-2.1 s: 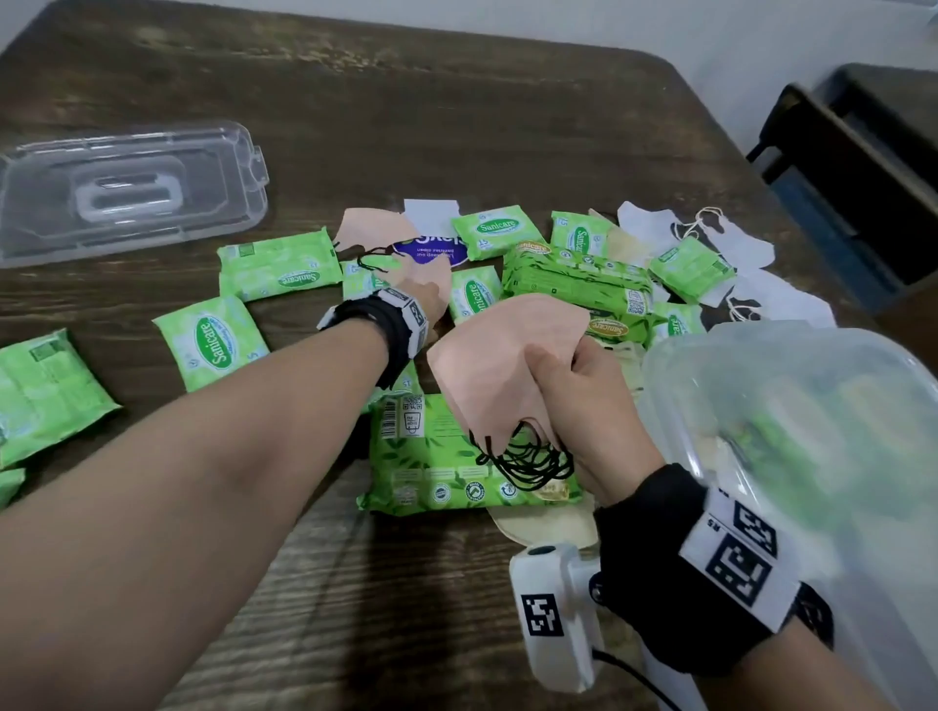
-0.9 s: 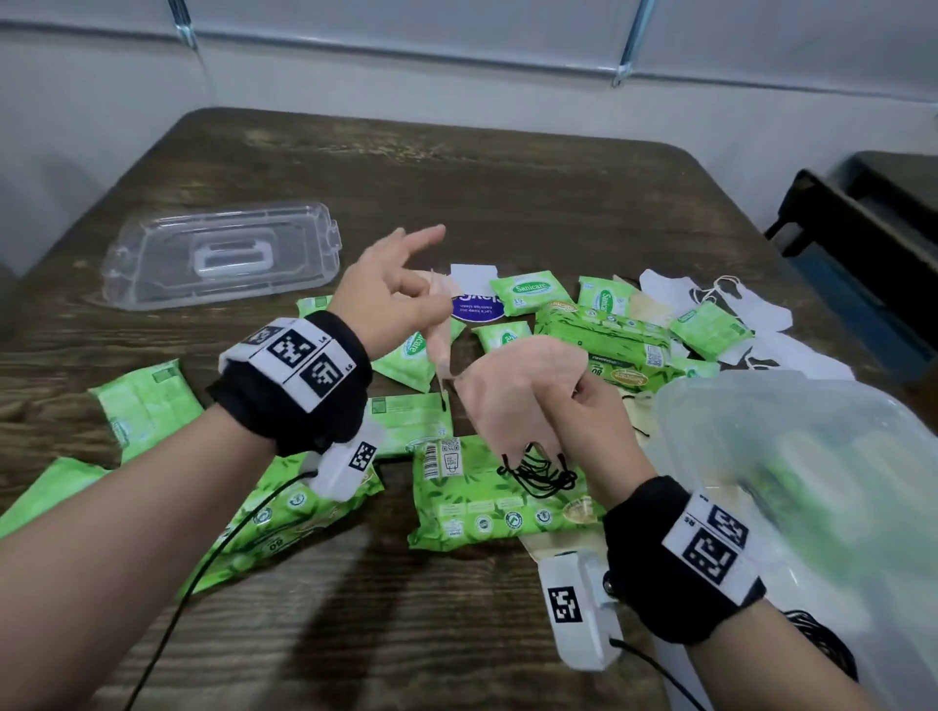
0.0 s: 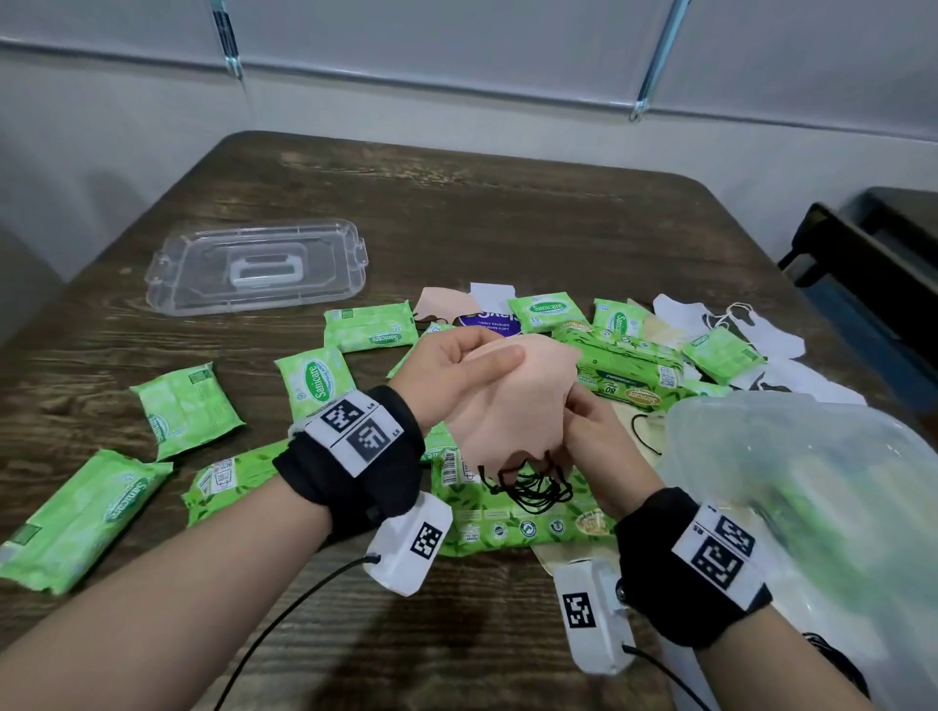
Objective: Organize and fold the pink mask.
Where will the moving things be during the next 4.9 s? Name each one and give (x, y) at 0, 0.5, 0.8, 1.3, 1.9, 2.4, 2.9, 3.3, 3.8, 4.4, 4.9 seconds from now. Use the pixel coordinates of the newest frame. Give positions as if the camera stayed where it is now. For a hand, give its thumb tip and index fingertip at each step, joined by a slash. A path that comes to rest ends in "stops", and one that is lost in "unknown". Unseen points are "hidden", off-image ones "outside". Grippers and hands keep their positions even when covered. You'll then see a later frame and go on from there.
stack of pink masks: (519, 403) (524, 420) (530, 410) (526, 412) (530, 411) (531, 406) (546, 402) (554, 402) (534, 418) (530, 429) (519, 402)
pink mask: (510, 402) (521, 420) hidden hidden hidden hidden hidden hidden hidden hidden hidden
pink mask: hidden hidden hidden hidden hidden (441, 341) (511, 402) (509, 390) (475, 355) (524, 429) (516, 402)
left hand: (525, 357)/(515, 359) (520, 368)/(494, 370) (414, 383)/(410, 385) (373, 465)/(358, 435) (374, 428)/(362, 428) (430, 308)/(427, 296) (519, 380)/(497, 400) (507, 407)/(500, 374) (481, 339)/(480, 308) (540, 414)/(541, 369) (526, 354)/(520, 344)
right hand: (538, 392)/(521, 395) (549, 365)/(505, 385) (545, 396)/(541, 389) (544, 397)/(537, 392) (547, 396)/(543, 391) (547, 397)/(540, 390) (538, 386)/(524, 382) (540, 376)/(522, 376) (547, 384)/(535, 385) (524, 391)/(516, 395) (546, 412)/(535, 384)

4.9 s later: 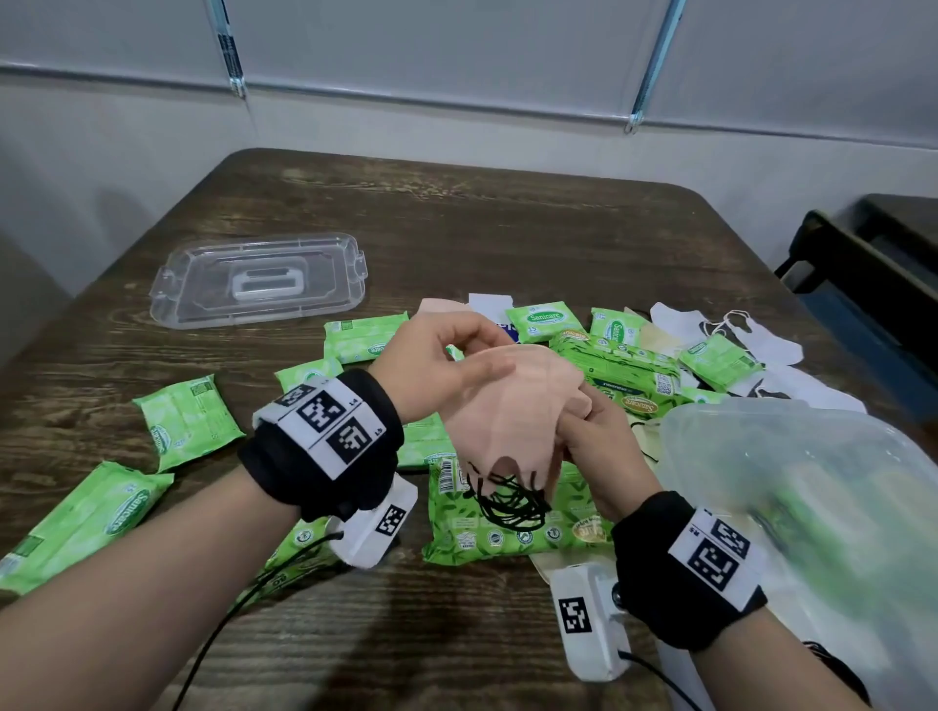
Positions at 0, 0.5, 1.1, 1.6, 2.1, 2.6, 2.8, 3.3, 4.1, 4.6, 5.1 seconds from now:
stack of pink masks: (513, 410) (527, 427) (496, 410) (485, 387) (481, 409) (523, 421) (529, 421) (554, 399) (545, 390) (545, 393) (534, 399)
pink mask: (510, 410) (527, 427) hidden hidden hidden hidden hidden hidden hidden hidden hidden
pink mask: (440, 306) (440, 306) (440, 306) (440, 306) (440, 306) (440, 306) (440, 306) (440, 306) (445, 312) (435, 338) (446, 277)
left hand: (518, 363)/(512, 354) (519, 370)/(506, 383) (497, 436)/(504, 395) (498, 414)/(497, 366) (494, 436)/(493, 400) (485, 481)/(506, 380) (494, 480)/(513, 395) (439, 338)/(438, 333) (441, 343)/(438, 337) (428, 357)/(429, 364) (453, 300)/(427, 310)
right hand: (541, 420)/(530, 393) (539, 404)/(529, 385) (499, 424)/(506, 396) (536, 396)/(539, 399) (525, 401)/(521, 369) (529, 390)/(527, 397) (532, 407)/(527, 391) (564, 389)/(561, 382) (554, 382)/(548, 386) (553, 385)/(547, 384) (543, 393)/(541, 384)

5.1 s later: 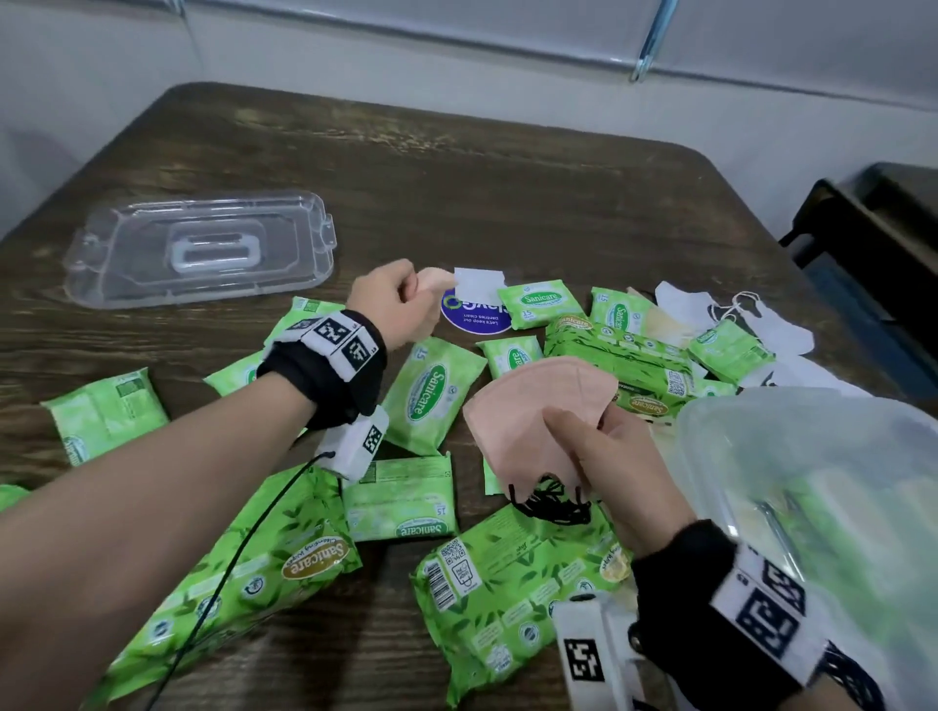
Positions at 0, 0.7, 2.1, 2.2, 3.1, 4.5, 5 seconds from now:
stack of pink masks: (536, 416) (534, 414) (774, 537) (814, 551) outside outside outside
pink mask: (431, 281) (341, 345) hidden hidden hidden hidden hidden
left hand: (438, 286)/(406, 299) (404, 255)/(398, 253) (917, 542)/(826, 435) (899, 641)/(842, 513) outside (722, 513)/(734, 437) (729, 519)/(736, 441)
right hand: (548, 409)/(545, 398) (550, 414)/(546, 402) (763, 570)/(782, 554) (805, 587)/(847, 596) outside outside/(771, 671) (732, 662)/(791, 665)

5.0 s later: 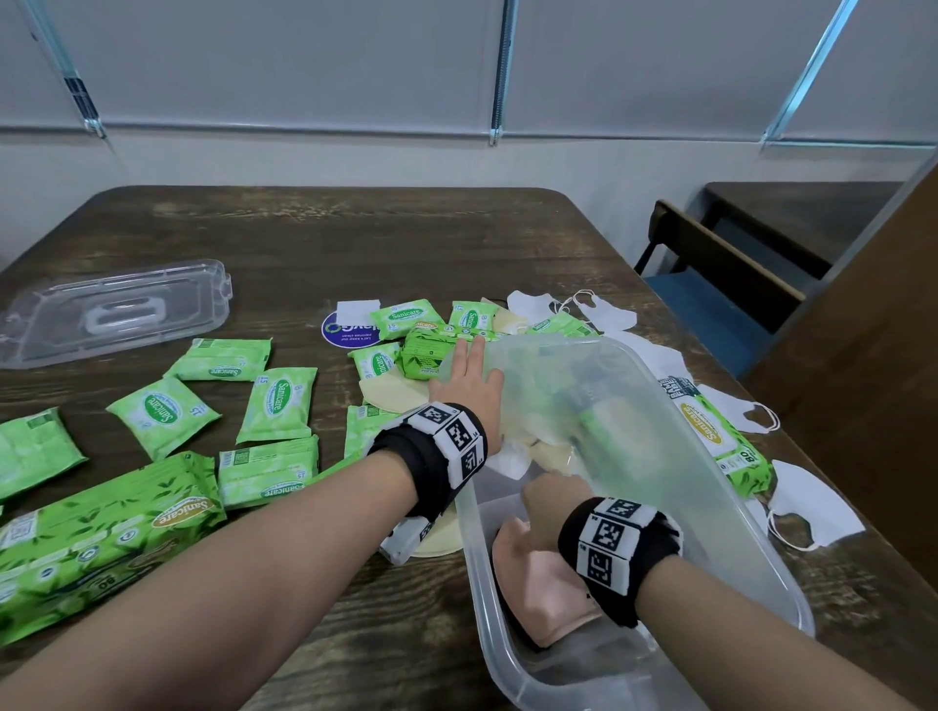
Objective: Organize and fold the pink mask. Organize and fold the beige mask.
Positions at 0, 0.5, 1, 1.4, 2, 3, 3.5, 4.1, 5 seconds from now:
stack of pink masks: (539, 583) (539, 590) (525, 477) (518, 353) (500, 343) (543, 419) (544, 573) (537, 590) (505, 538)
stack of black masks: (516, 622) (520, 643) (582, 534) (554, 483) (576, 373) (626, 526) (618, 591) (602, 589) (569, 586)
clear plastic bin: (619, 516) (619, 516) (619, 516) (619, 516) (619, 516) (619, 516) (619, 516) (619, 516) (549, 480)
left hand: (487, 427)/(492, 374) (483, 426)/(493, 376) (553, 411)/(534, 363) (533, 378)/(528, 331) (526, 349)/(515, 304) (561, 433)/(542, 371) (495, 437)/(506, 378) (497, 435)/(507, 373) (421, 339)/(417, 360)
right hand: (509, 535)/(541, 523) (524, 583)/(521, 553) (517, 467)/(507, 442) (521, 393)/(516, 324) (549, 413)/(555, 359) (558, 442)/(544, 406) (562, 559)/(548, 540) (551, 607)/(548, 550) (583, 358)/(581, 312)

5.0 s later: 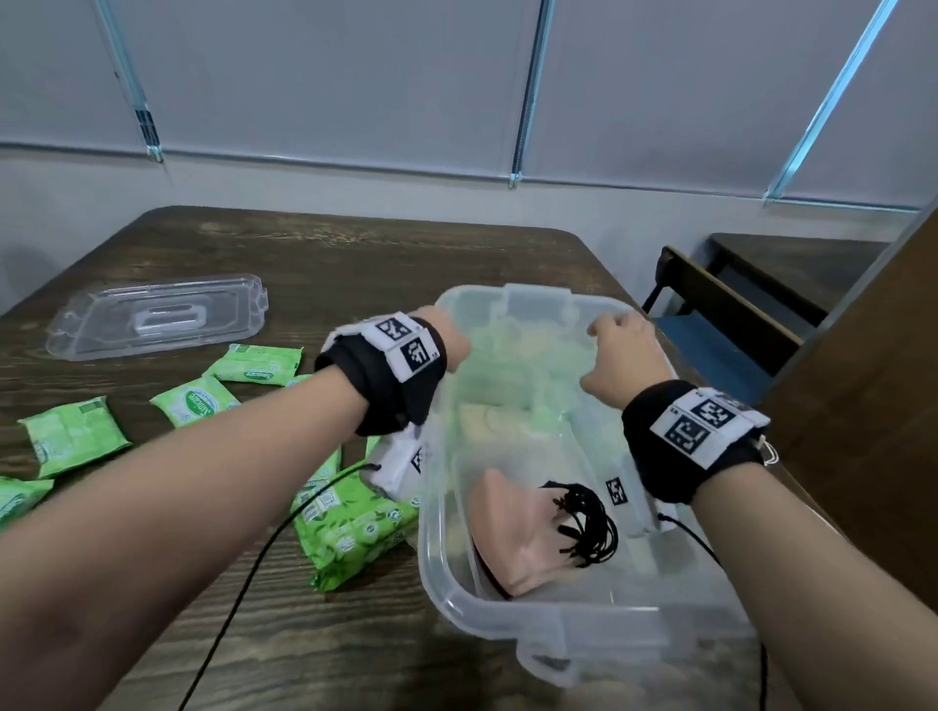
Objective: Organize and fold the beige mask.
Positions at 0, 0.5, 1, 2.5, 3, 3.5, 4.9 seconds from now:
stack of pink masks: (519, 531) (295, 510) (150, 510) outside outside outside (95, 592)
stack of black masks: (586, 525) (378, 507) (247, 495) (26, 539) (70, 586) (84, 664) (173, 580)
clear plastic bin: (564, 469) (286, 438) (101, 443) outside outside outside (39, 530)
right hand: (595, 372)/(594, 333) (430, 405)/(428, 399) (292, 422)/(279, 404) unknown

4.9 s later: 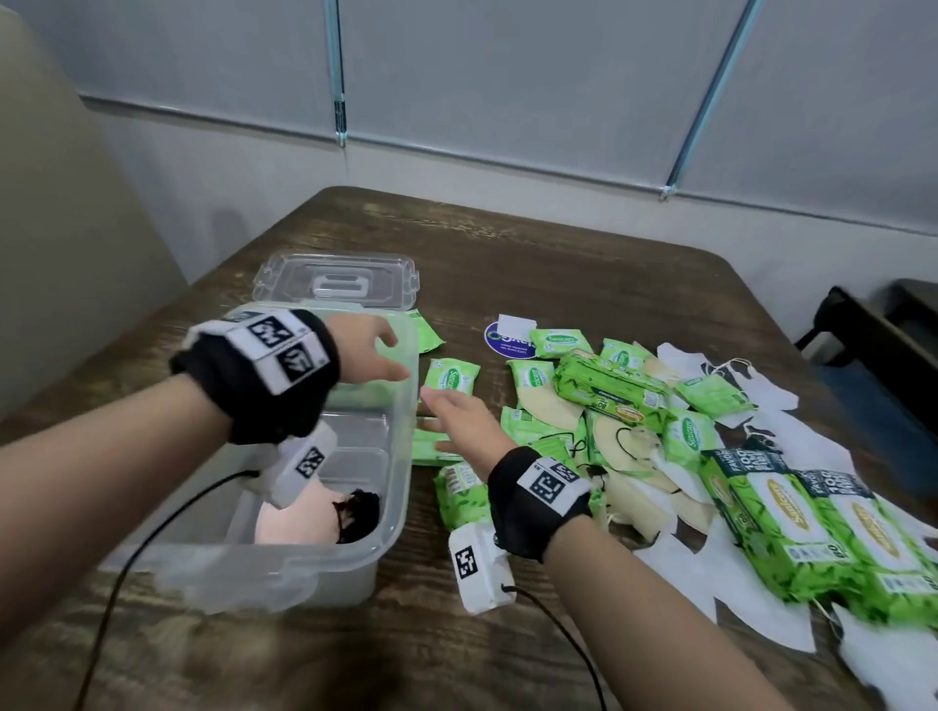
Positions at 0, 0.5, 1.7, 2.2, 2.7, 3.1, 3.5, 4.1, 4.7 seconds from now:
beige mask: (639, 501) (640, 490) (584, 373) (615, 364) (606, 353) (597, 370) (590, 404) (597, 440) (592, 429)
beige mask: (573, 539) (573, 539) (573, 539) (573, 539) (573, 539) (575, 540) (628, 498) (628, 457) (597, 402)
left hand: (410, 369)/(391, 340) (424, 379)/(425, 360) (546, 340)/(549, 332) (550, 348)/(603, 318) (573, 343)/(576, 339) (567, 366)/(568, 359) (563, 399)/(558, 345) (591, 414)/(584, 410) (608, 397)/(572, 391)
right hand: (420, 393)/(414, 399) (622, 503)/(638, 472) (620, 356)/(556, 360) (607, 376)/(612, 384) (589, 498)/(614, 510) (602, 504)/(599, 504) (641, 478)/(645, 460) (670, 456)/(680, 396) (650, 432)/(648, 430)

